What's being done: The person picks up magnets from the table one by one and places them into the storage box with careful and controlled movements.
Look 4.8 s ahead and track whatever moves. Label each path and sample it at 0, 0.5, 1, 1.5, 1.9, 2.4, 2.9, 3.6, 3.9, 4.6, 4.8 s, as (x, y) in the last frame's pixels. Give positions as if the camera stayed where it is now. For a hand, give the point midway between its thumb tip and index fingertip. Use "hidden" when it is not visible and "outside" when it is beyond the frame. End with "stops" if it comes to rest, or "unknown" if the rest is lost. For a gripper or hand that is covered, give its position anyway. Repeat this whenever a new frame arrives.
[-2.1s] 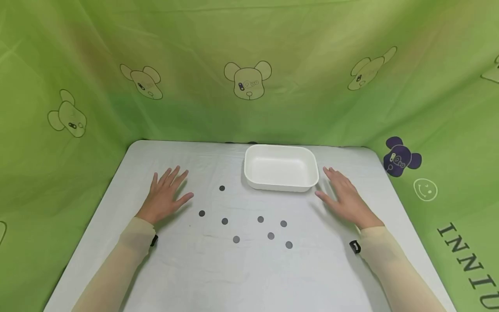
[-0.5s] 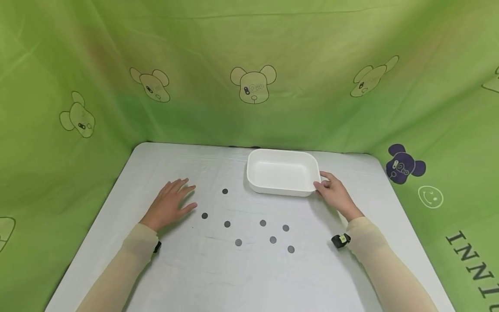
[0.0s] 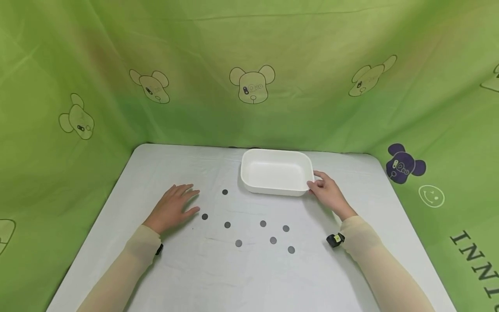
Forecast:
small round dark magnet: (205, 217) (205, 217) (205, 217) (205, 220) (207, 221) (216, 198) (239, 171) (254, 166) (257, 167) (262, 177) (262, 178)
left hand: (211, 200) (217, 206) (218, 217) (218, 220) (219, 221) (231, 198) (253, 171) (268, 166) (272, 168) (276, 177) (277, 178)

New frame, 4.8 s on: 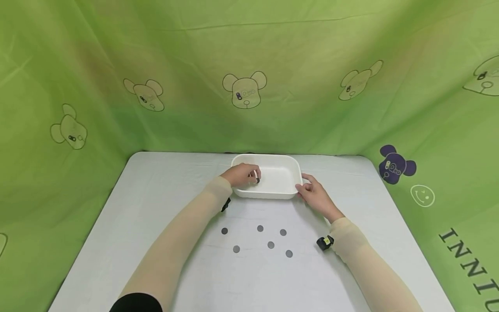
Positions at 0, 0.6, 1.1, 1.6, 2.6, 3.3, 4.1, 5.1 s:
left hand: (272, 180) (271, 182) (271, 183) (272, 183) (252, 167) (234, 178) (235, 194) (235, 199)

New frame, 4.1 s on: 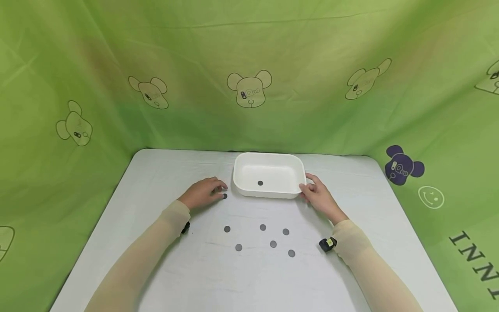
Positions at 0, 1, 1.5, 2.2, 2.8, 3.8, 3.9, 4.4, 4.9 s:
small round dark magnet: (225, 196) (225, 196) (225, 196) (224, 196) (222, 187) (241, 170) (243, 170) (253, 169) (258, 172)
left hand: (238, 193) (238, 197) (238, 198) (237, 198) (236, 189) (255, 172) (257, 172) (267, 171) (271, 173)

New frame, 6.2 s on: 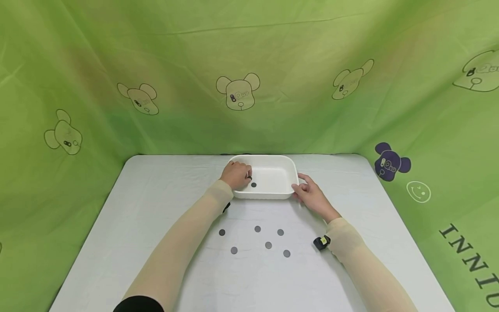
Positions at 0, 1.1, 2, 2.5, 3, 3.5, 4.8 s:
left hand: (263, 179) (265, 174) (240, 185) (235, 196) (235, 216) (236, 227) (235, 232)

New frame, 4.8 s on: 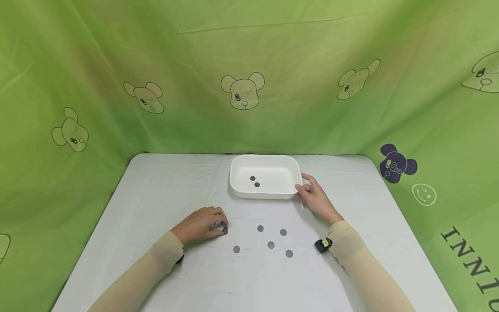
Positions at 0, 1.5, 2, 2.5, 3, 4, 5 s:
small round dark magnet: (225, 231) (227, 235) (229, 235) (232, 227) (237, 214) (246, 184) (250, 181)
left hand: (238, 231) (239, 234) (241, 234) (244, 227) (249, 215) (259, 185) (264, 182)

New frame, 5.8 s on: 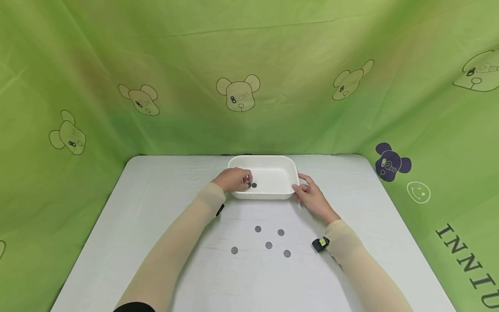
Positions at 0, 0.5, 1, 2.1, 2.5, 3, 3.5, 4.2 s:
left hand: (262, 184) (261, 186) (261, 186) (262, 182) (259, 180) (251, 185) (241, 192) (237, 214)

